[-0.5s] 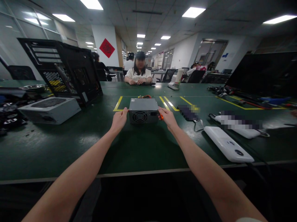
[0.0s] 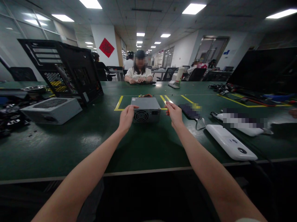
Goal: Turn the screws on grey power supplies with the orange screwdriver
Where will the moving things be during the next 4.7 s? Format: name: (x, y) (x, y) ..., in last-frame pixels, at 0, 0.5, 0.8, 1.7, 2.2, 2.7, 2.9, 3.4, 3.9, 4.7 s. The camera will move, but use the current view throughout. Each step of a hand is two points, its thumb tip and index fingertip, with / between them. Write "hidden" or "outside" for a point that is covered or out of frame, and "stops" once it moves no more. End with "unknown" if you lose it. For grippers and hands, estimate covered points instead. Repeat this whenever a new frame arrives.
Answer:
orange and black screwdriver: (168, 110) (168, 110) (173, 108) (156, 113) (146, 134) (147, 133) (147, 134) (156, 133) (158, 131) (159, 130)
left hand: (137, 107)/(143, 111) (142, 111)/(148, 115) (142, 123)/(144, 122) (138, 111)/(139, 112) (136, 111)/(137, 112) (138, 112)/(139, 114) (139, 113)/(140, 116) (140, 114)/(144, 116) stops
right hand: (166, 105)/(165, 103) (166, 108)/(166, 105) (171, 109)/(173, 104) (155, 117)/(157, 114) (144, 131)/(145, 132) (144, 131)/(146, 132) (144, 131)/(146, 132) (154, 128)/(154, 131) (156, 127)/(157, 129) (156, 124)/(159, 125)

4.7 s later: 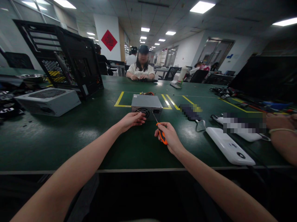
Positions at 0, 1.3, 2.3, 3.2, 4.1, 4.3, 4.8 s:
orange and black screwdriver: (160, 129) (161, 120) (159, 124) (157, 122) (158, 123) (158, 124) (159, 122)
left hand: (142, 113)/(145, 115) (144, 117)/(149, 114) (145, 118)/(149, 115) (145, 118)/(149, 115) (140, 112)/(147, 106) stops
right hand: (158, 123)/(160, 124) (161, 124)/(159, 121) (157, 128)/(156, 126) (157, 128)/(153, 128) (158, 131)/(155, 131) (156, 132)/(154, 132) (159, 132)/(155, 130)

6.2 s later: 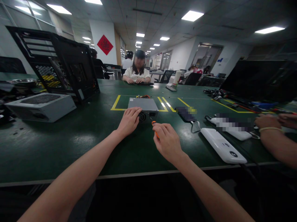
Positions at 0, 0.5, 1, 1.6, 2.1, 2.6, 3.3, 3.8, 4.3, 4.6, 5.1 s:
orange and black screwdriver: (155, 125) (158, 123) (157, 127) (157, 126) (157, 127) (157, 126) (158, 126) (157, 125) (158, 124) (157, 119) (153, 118)
left hand: (138, 117)/(143, 110) (140, 118)/(146, 114) stops
right hand: (155, 132)/(153, 128) (158, 128)/(158, 125) (157, 131)/(156, 127) (157, 131)/(156, 128) (157, 131)/(156, 129) (156, 130)/(157, 128) (157, 131)/(158, 127) (157, 131)/(156, 127) (157, 127)/(158, 122) (157, 123)/(155, 118) (155, 125)/(151, 121)

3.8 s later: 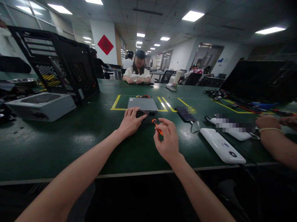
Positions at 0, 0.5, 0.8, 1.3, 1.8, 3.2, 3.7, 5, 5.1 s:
orange and black screwdriver: (156, 125) (157, 123) (156, 118) (152, 118) (154, 119) (156, 122) (155, 123) (164, 133) (167, 134)
right hand: (157, 131)/(155, 127) (157, 126)/(157, 121) (157, 122)/(155, 118) (154, 124)/(150, 121) (155, 125)/(152, 121) (155, 126)/(154, 119) (155, 126)/(152, 122) (162, 136)/(162, 131) (165, 137)/(167, 132)

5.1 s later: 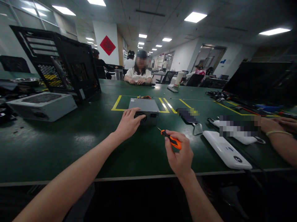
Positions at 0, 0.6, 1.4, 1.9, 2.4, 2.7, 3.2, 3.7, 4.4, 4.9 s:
orange and black screwdriver: (169, 138) (169, 139) (161, 146) (161, 145) (157, 143) (151, 139) (151, 139) (152, 139) (164, 130) (163, 129)
left hand: (140, 121)/(146, 117) (141, 128)/(142, 129) (144, 121)/(145, 122) (147, 123)/(148, 125) (147, 122)/(148, 124) (146, 122)/(147, 124) (144, 120)/(147, 122) (143, 119)/(146, 123) (146, 121)/(147, 124) (145, 121)/(147, 125)
right hand: (167, 140)/(169, 135) (166, 140)/(169, 136) (160, 151)/(163, 149) (159, 150)/(161, 149) (155, 152)/(152, 154) (151, 153)/(147, 150) (151, 153)/(146, 148) (152, 152)/(147, 148) (165, 142)/(160, 138) (165, 140)/(160, 137)

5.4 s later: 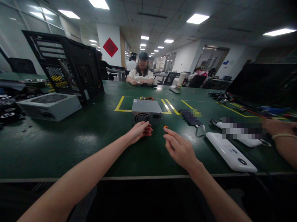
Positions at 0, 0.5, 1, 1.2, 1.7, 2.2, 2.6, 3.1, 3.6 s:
left hand: (149, 122)/(150, 126) (152, 127)/(154, 125) (149, 126)/(154, 121) (149, 126)/(154, 122) (148, 126)/(154, 121) (148, 127)/(152, 122) (148, 129)/(151, 123) stops
right hand: (167, 140)/(163, 137) (170, 136)/(170, 132) (168, 136)/(169, 135) (167, 136)/(168, 133) (165, 137)/(165, 137) (168, 135)/(169, 134) (170, 136)/(172, 132) (168, 137)/(167, 133) (168, 138)/(165, 136)

